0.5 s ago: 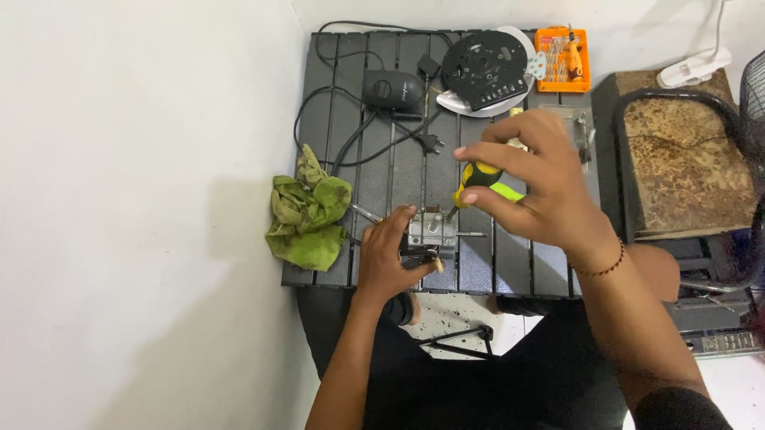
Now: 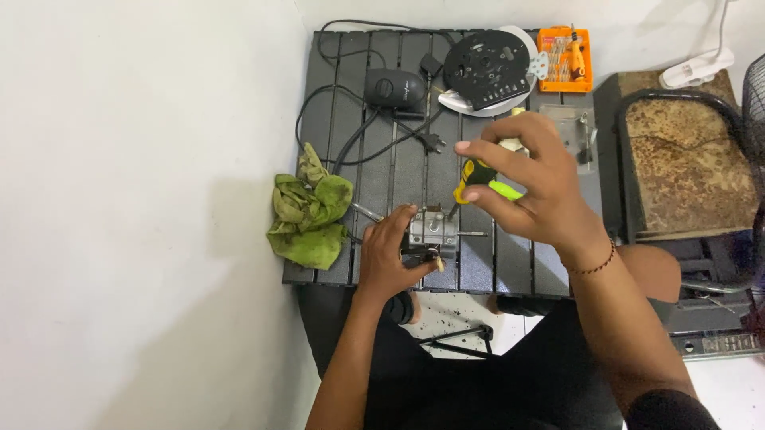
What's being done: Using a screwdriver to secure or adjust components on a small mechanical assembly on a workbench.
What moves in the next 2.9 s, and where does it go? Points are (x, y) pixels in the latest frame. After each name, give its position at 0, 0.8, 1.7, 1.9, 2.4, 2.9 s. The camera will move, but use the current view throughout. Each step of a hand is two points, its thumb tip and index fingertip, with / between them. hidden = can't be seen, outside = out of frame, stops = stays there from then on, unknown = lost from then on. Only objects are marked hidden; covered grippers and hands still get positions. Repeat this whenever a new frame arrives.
right hand: (464, 192)/(458, 148) (485, 179)/(463, 140) (457, 187)/(461, 153) (463, 185)/(454, 150) (461, 184)/(456, 152) (455, 186)/(455, 153)

